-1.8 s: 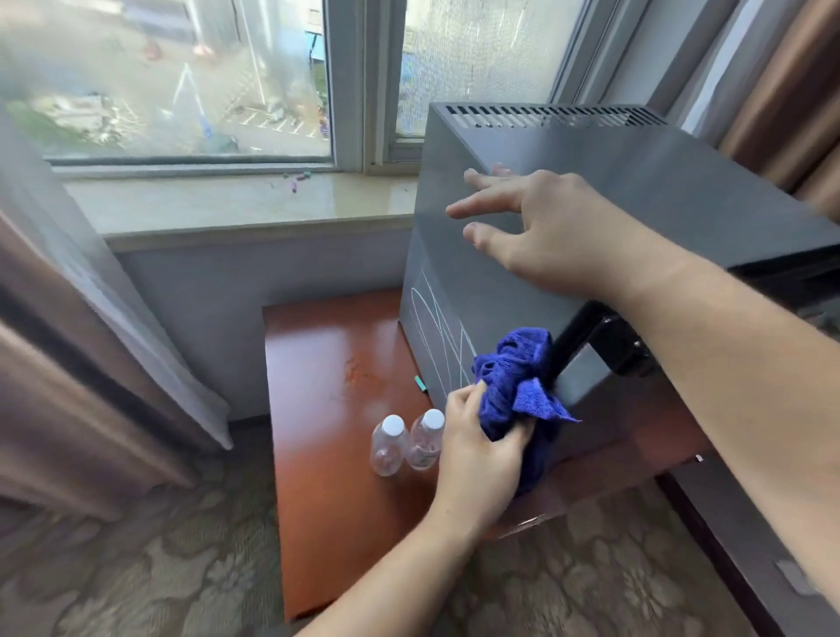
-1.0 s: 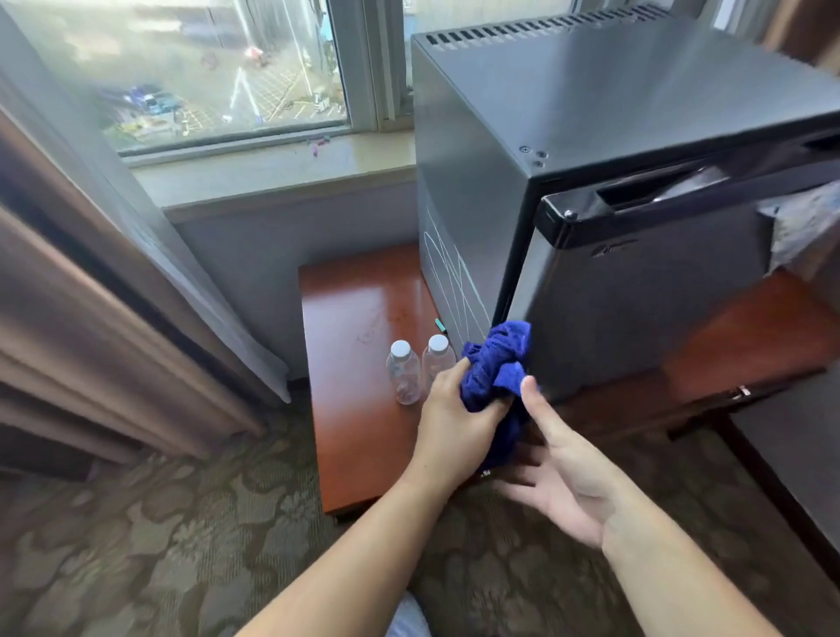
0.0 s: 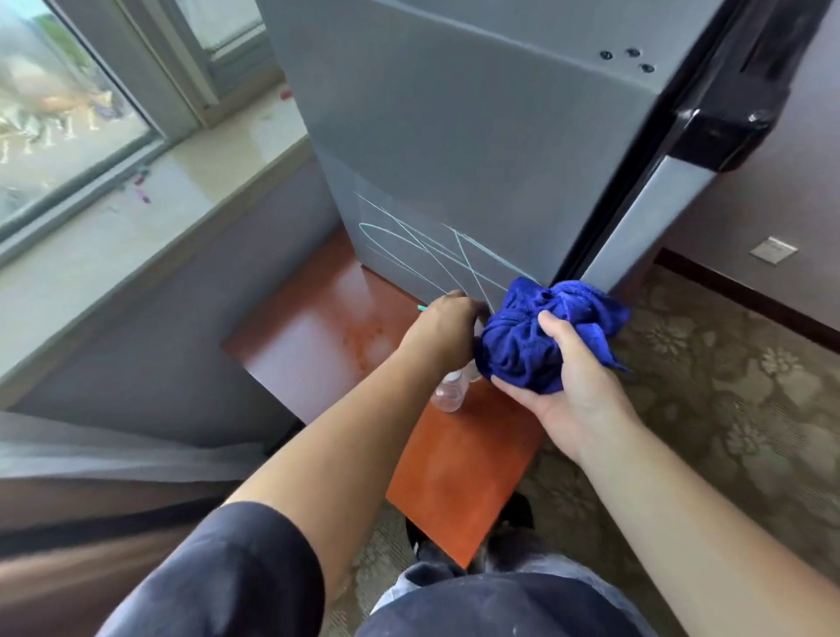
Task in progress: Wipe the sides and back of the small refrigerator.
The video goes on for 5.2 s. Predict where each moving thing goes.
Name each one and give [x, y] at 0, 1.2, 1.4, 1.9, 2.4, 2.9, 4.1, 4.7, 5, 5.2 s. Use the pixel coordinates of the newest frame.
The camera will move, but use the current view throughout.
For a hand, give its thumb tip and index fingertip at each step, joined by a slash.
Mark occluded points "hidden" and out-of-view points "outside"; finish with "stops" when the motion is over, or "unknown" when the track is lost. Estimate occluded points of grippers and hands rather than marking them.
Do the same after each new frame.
blue cloth: [545, 335] [292, 180] [302, 186] [432, 258] [503, 318] [492, 341] [409, 277] [315, 196] [298, 113] [290, 63]
clear water bottle with white cap: [450, 387] [358, 366] [352, 359] [361, 345] stops
clear water bottle with white cap: [472, 369] [472, 369] [472, 369] [472, 369] [472, 369] [448, 392] [420, 395] stops
left hand: [472, 334]/[486, 321] [346, 370]/[369, 345] [345, 356]/[362, 330] [415, 243]/[418, 233] [451, 285]/[448, 292] [439, 383]/[454, 368] [374, 251]/[374, 272] [296, 188]/[294, 176] [267, 89]/[266, 75] [260, 25]/[256, 3]
right hand: [533, 314]/[528, 314] [275, 151]/[289, 165] [290, 160]/[300, 171] [432, 250]/[421, 251] [508, 306]/[491, 300] [498, 331]/[485, 333] [409, 268]/[394, 264] [327, 192]/[312, 186] [309, 103]/[286, 98] [308, 51]/[278, 49]

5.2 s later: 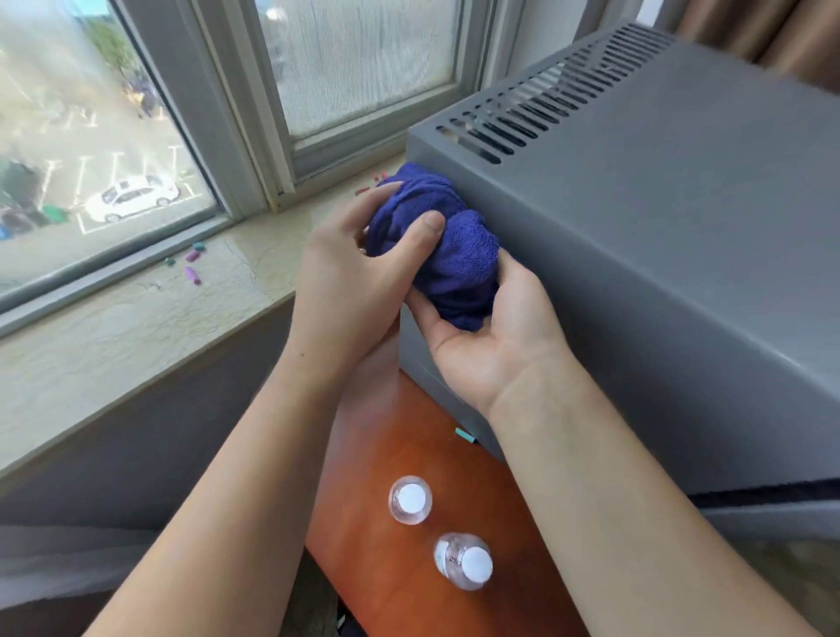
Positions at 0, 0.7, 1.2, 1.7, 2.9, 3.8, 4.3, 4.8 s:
blue cloth: [440, 247] [528, 478] [497, 455] [396, 364] [581, 535] [739, 559] outside outside
left hand: [428, 218]/[424, 190] [511, 457]/[501, 471] [481, 431]/[461, 443] [376, 355]/[385, 354] [551, 519]/[553, 528] [700, 530]/[658, 492] outside outside
right hand: [461, 237]/[424, 223] [530, 468]/[510, 449] [498, 446]/[486, 429] [401, 354]/[391, 347] [580, 527]/[563, 504] [759, 538]/[709, 506] outside outside

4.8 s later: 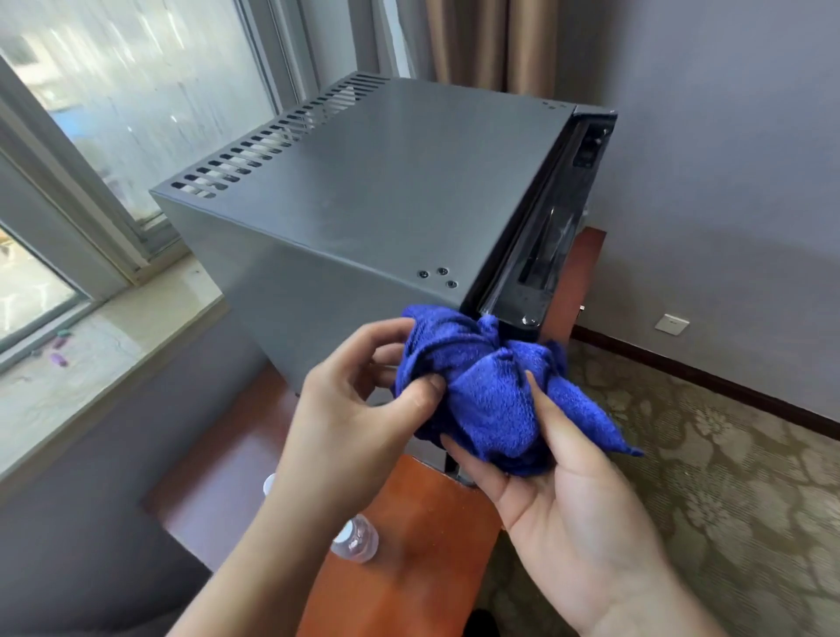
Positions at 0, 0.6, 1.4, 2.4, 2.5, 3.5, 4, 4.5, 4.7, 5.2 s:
blue cloth: [488, 391] [431, 415] [214, 262] [278, 388] [283, 393] [355, 425] [482, 491] [476, 495] [451, 486] [398, 455]
left hand: [430, 385]/[435, 339] [387, 432]/[391, 389] [172, 265]/[171, 230] [259, 390]/[258, 368] [265, 396]/[266, 376] [327, 435]/[346, 430] [457, 488]/[456, 487] [451, 511]/[461, 487] [433, 497]/[433, 483] [397, 459]/[392, 451]
right hand: [518, 375]/[471, 351] [438, 403]/[426, 391] [211, 245]/[203, 245] [273, 383]/[279, 382] [280, 391]/[285, 388] [378, 422]/[372, 426] [513, 503]/[499, 499] [502, 500]/[495, 493] [472, 499]/[466, 484] [415, 473]/[407, 455]

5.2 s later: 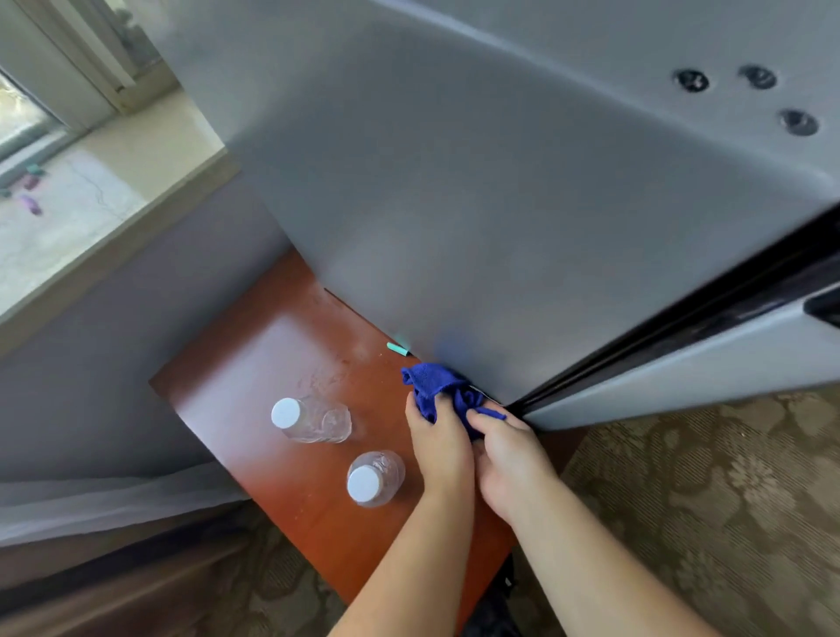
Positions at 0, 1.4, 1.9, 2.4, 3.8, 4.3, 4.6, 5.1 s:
blue cloth: [444, 391] [660, 287] [801, 19] outside outside outside outside [696, 488]
left hand: [442, 396]/[436, 383] [833, 441]/outside unknown

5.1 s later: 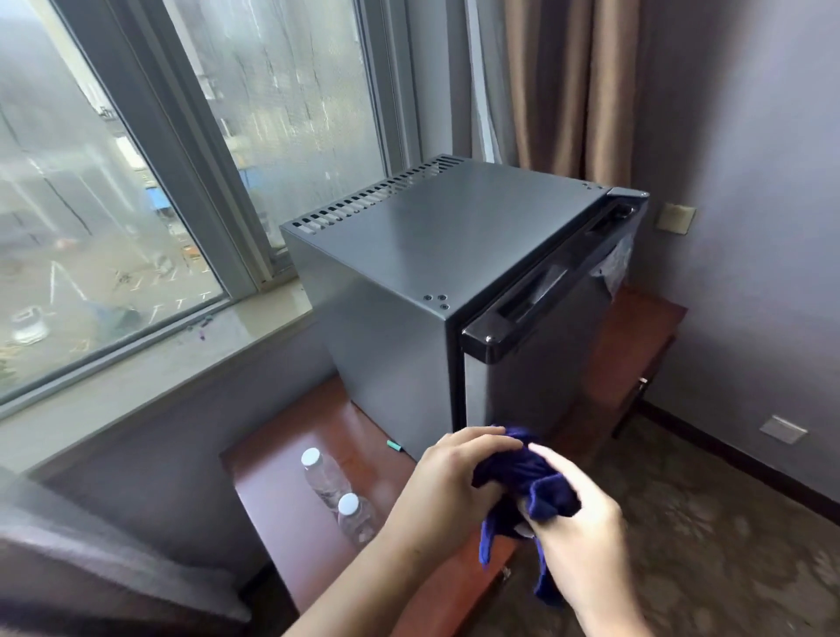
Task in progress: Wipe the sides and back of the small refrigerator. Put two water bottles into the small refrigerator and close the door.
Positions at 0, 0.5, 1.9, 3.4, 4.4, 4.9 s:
blue cloth: [529, 493] [445, 496] [365, 463] stops
clear water bottle with white cap: [324, 477] [324, 477] [314, 474] [504, 503] outside [784, 527]
clear water bottle with white cap: [356, 520] [356, 520] [353, 516] [585, 575] outside outside
mini fridge door: [545, 335] [545, 335] [545, 335] [545, 335] [718, 369] [626, 297]
left hand: [492, 487]/[519, 442] [320, 461]/[327, 438] [322, 487]/[338, 463] [496, 457]/[493, 428] outside [785, 463]/[771, 438]
right hand: [523, 510]/[518, 454] [432, 494]/[438, 477] [336, 511]/[357, 488] [545, 508]/[554, 439] outside outside

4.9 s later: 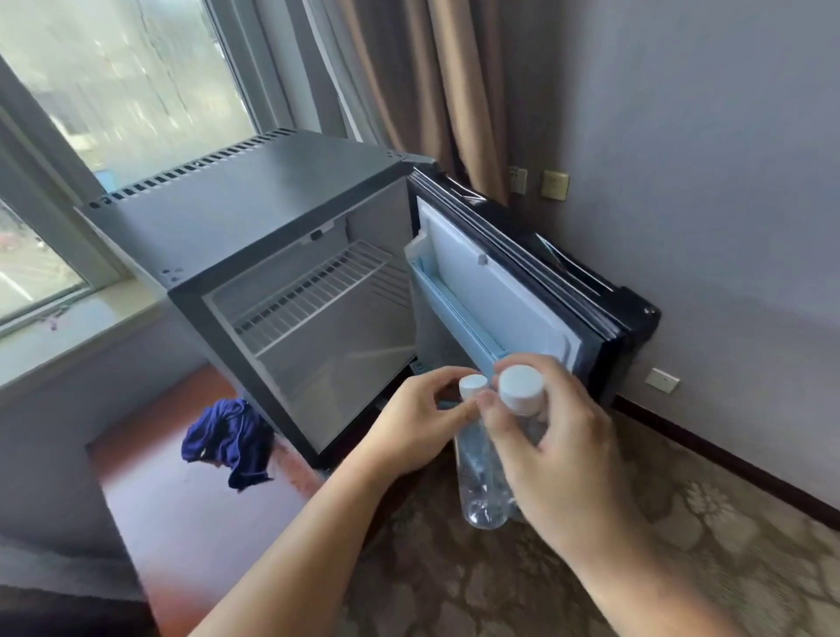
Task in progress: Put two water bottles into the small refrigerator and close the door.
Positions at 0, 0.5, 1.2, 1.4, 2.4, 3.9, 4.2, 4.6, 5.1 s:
clear water bottle with white cap: [480, 460] [346, 363] [303, 343] [297, 342] [300, 349] [300, 349] [300, 349] hidden hidden
clear water bottle with white cap: [522, 418] [381, 352] [340, 317] [329, 317] [320, 321] [384, 333] [384, 333] hidden hidden
mini fridge door: [518, 309] [518, 309] [518, 309] [518, 309] [518, 309] [520, 345] [480, 352] [387, 340] [369, 320]
left hand: [484, 404]/[484, 383] [352, 349]/[353, 342] [309, 333]/[296, 335] [301, 335]/[291, 336] [315, 363]/[281, 357] [679, 327]/[636, 281] [603, 358]/[553, 321] [278, 363]/[272, 324] [215, 355]/[176, 280]
right hand: [489, 395]/[499, 374] [355, 345]/[363, 324] [325, 320]/[340, 326] [319, 318]/[327, 319] [319, 328]/[325, 313] [625, 257]/[610, 265] [560, 285]/[550, 299] [328, 341]/[294, 322] [259, 332]/[214, 286]

